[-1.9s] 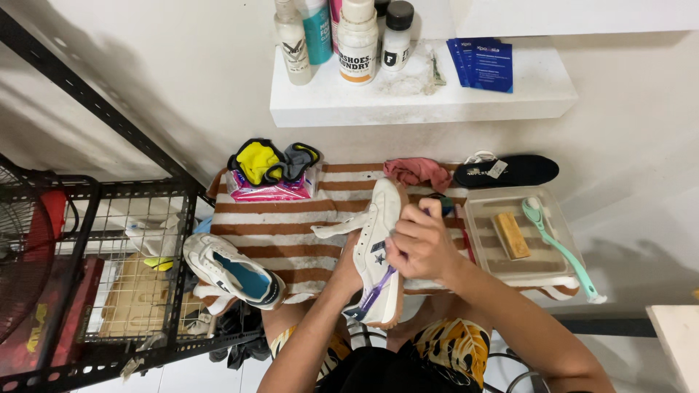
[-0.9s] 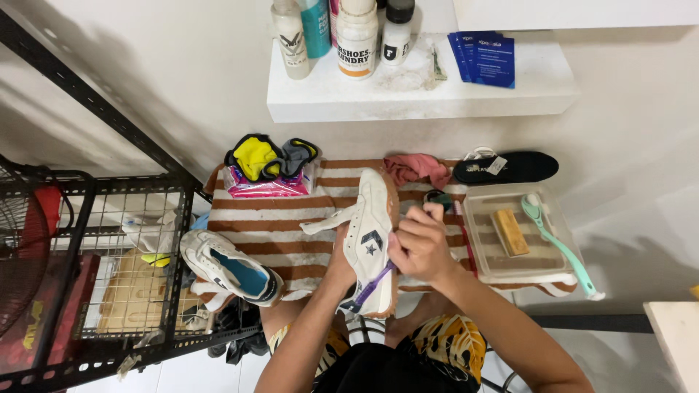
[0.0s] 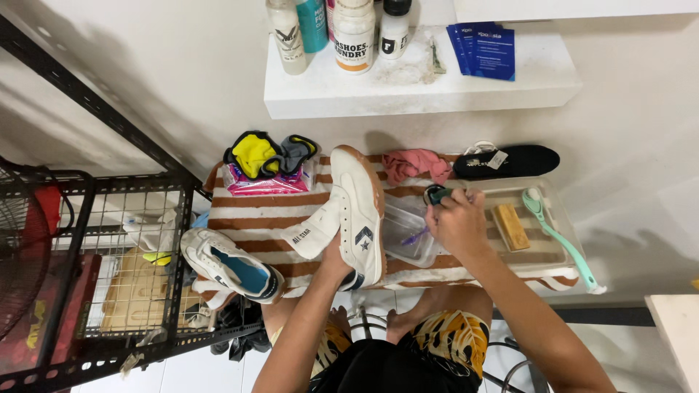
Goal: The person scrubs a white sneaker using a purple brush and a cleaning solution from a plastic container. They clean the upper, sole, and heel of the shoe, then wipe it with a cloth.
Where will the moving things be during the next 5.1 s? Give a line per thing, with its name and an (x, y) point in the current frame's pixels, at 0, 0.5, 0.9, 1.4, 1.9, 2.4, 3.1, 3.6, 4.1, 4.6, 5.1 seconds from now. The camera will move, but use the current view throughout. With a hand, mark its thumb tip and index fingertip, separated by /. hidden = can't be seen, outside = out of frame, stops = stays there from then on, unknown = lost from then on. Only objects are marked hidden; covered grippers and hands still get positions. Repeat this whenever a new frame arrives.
white sneaker with navy star logo: (358, 221) (363, 226) (376, 233) (378, 241) (387, 252) (391, 253) (391, 254) (394, 254) (393, 252) (367, 234) (361, 240)
purple toothbrush: (418, 234) (434, 221) (419, 219) (404, 227) (399, 216) (395, 231) (397, 231) (415, 202) (415, 198) (417, 207) (431, 217)
left hand: (378, 235)/(376, 231) (352, 246)/(353, 244) (347, 256)/(349, 253) (387, 246)/(389, 243) (400, 250)/(401, 244) (405, 263)/(404, 257) (402, 264)/(401, 259) (393, 260)/(398, 260) (359, 272)/(365, 270) (354, 283)/(360, 279) (350, 287)/(356, 281)
right hand: (433, 211)/(440, 226) (458, 202)/(466, 221) (449, 190)/(457, 214) (427, 189)/(439, 210) (422, 179)/(435, 202) (410, 194)/(425, 212) (409, 193)/(426, 211) (439, 165)/(451, 192) (435, 162)/(447, 185) (444, 190)/(451, 207) (454, 202)/(464, 216)

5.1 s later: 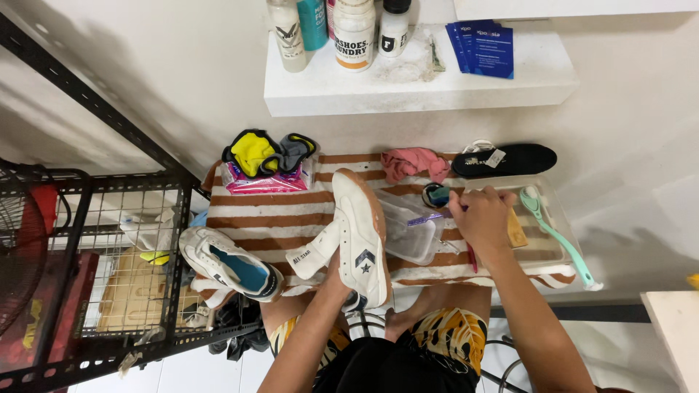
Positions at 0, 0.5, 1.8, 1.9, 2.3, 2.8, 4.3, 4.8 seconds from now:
white sneaker with navy star logo: (360, 240) (388, 250) (388, 256) (391, 257) (388, 260) (391, 262) (394, 269) (394, 268)
purple toothbrush: (430, 217) (410, 220) (384, 271) (397, 250) (383, 271) (404, 251) (415, 231) (410, 247)
left hand: (350, 287)/(356, 281) (352, 281)/(357, 274) (395, 268)/(398, 258) (402, 268)/(406, 255) (388, 259)/(400, 263) (413, 267)/(413, 265) (400, 276)/(402, 264) (400, 275)/(400, 262)
right hand: (453, 202)/(463, 216) (429, 192)/(441, 214) (397, 230)/(414, 249) (411, 214)/(427, 233) (395, 231)/(411, 247) (426, 213)/(435, 230) (427, 193)/(444, 211) (427, 208)/(439, 227)

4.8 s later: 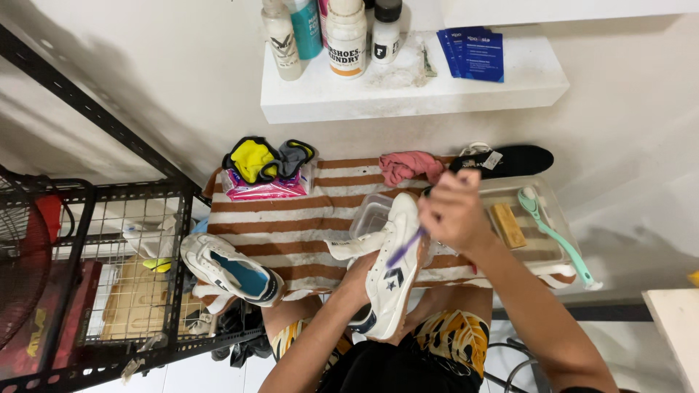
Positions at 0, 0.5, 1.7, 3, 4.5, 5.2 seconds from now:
white sneaker with navy star logo: (393, 267) (378, 248) (373, 246) (358, 241) (375, 233) (383, 236)
purple toothbrush: (407, 246) (419, 305) (418, 315) (415, 225) (407, 202) (405, 207)
left hand: (399, 274)/(398, 261) (390, 260)/(389, 247) (382, 256)/(379, 236) (366, 242)/(366, 240) (388, 243)/(379, 239) (392, 253)/(391, 234)
right hand: (423, 207)/(435, 225) (399, 268)/(420, 270) (394, 284)/(415, 281) (425, 210)/(441, 222) (414, 163)/(431, 175) (415, 170)/(429, 184)

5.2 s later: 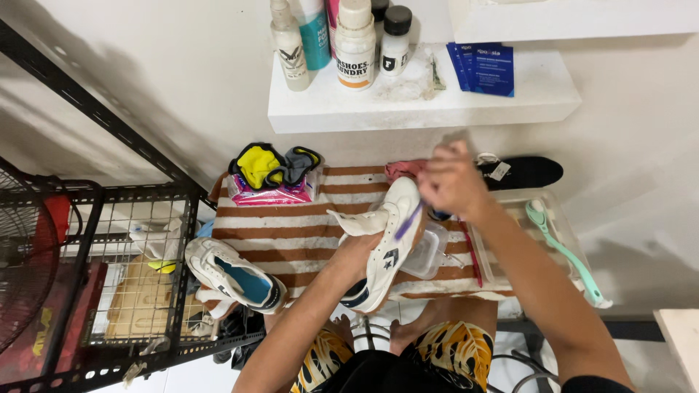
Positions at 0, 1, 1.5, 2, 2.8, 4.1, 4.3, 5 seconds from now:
white sneaker with navy star logo: (388, 247) (392, 249) (390, 254) (385, 257) (381, 236) (374, 226) stops
purple toothbrush: (411, 218) (423, 183) (429, 195) (416, 228) (398, 262) (409, 236) (399, 262) (393, 273)
left hand: (397, 264)/(396, 244) (400, 266)/(401, 235) (391, 268)/(390, 259) (417, 254)/(414, 246) (397, 225)/(393, 234) (379, 215)/(378, 222) stops
right hand: (421, 181)/(435, 195) (446, 164)/(458, 181) (445, 166)/(460, 187) (431, 188)/(445, 205) (411, 228)/(423, 236) (428, 204)/(437, 217) (414, 226)/(425, 234) (404, 235)/(416, 244)

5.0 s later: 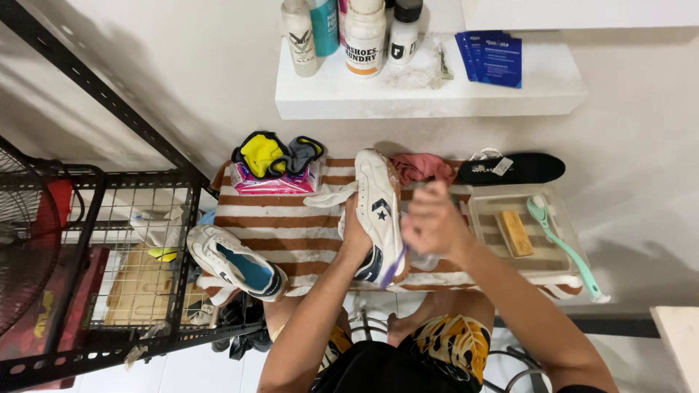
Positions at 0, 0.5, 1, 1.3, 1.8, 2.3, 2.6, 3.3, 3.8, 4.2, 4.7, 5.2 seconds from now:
white sneaker with navy star logo: (379, 217) (379, 220) (381, 220) (377, 220) (378, 220) (374, 218) (374, 224) (368, 215) (365, 216) (347, 212) (345, 215) (352, 220)
purple toothbrush: (395, 264) (396, 258) (403, 253) (412, 228) (403, 236) (405, 236) (387, 273) (411, 217) (420, 190) (420, 220) (432, 220) (417, 204)
left hand: (387, 209)/(386, 215) (390, 212)/(388, 218) (389, 212)/(387, 217) (383, 208)/(382, 213) (382, 210)/(381, 212) (377, 208)/(377, 211) (379, 211)/(376, 215) (382, 214)/(382, 212) (387, 253)/(396, 234) (349, 213)/(351, 230) (368, 228)/(360, 239) (375, 227)/(362, 244)
right hand: (407, 227)/(419, 237) (412, 220)/(423, 230) (417, 216)/(426, 227) (432, 194)/(444, 212) (423, 199)/(437, 218) (426, 203)/(434, 218) (412, 222)/(422, 233) (431, 205)/(413, 230) (438, 188)/(424, 217) (437, 209)/(450, 224) (458, 208)/(467, 224) (433, 179)/(440, 202)

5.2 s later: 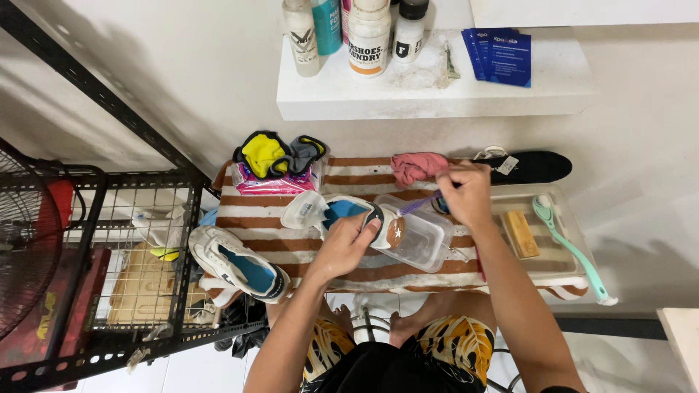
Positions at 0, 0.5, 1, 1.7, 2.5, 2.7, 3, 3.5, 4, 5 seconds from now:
white sneaker with navy star logo: (355, 221) (351, 220) (348, 217) (386, 205) (368, 207) (369, 213) (372, 212) (367, 207) (375, 207) (351, 224)
purple toothbrush: (421, 203) (405, 210) (397, 220) (420, 201) (423, 222) (429, 214) (418, 234) (416, 238) (415, 244) (411, 230)
left hand: (378, 228)/(366, 246) (378, 231)/(364, 248) (379, 244)/(361, 254) (393, 262)/(381, 269) (402, 248)/(389, 255) (396, 244)/(387, 256) (397, 245)/(388, 260) (394, 244)/(384, 260) (392, 250)/(384, 263) (389, 217)/(378, 244)
right hand: (437, 178)/(444, 201) (415, 179)/(430, 199) (409, 183)/(421, 202) (433, 163)/(445, 186) (451, 177)/(466, 198) (450, 172)/(467, 197) (441, 189)/(451, 205) (435, 195)/(441, 216) (425, 202)/(442, 228) (441, 194)/(451, 207)

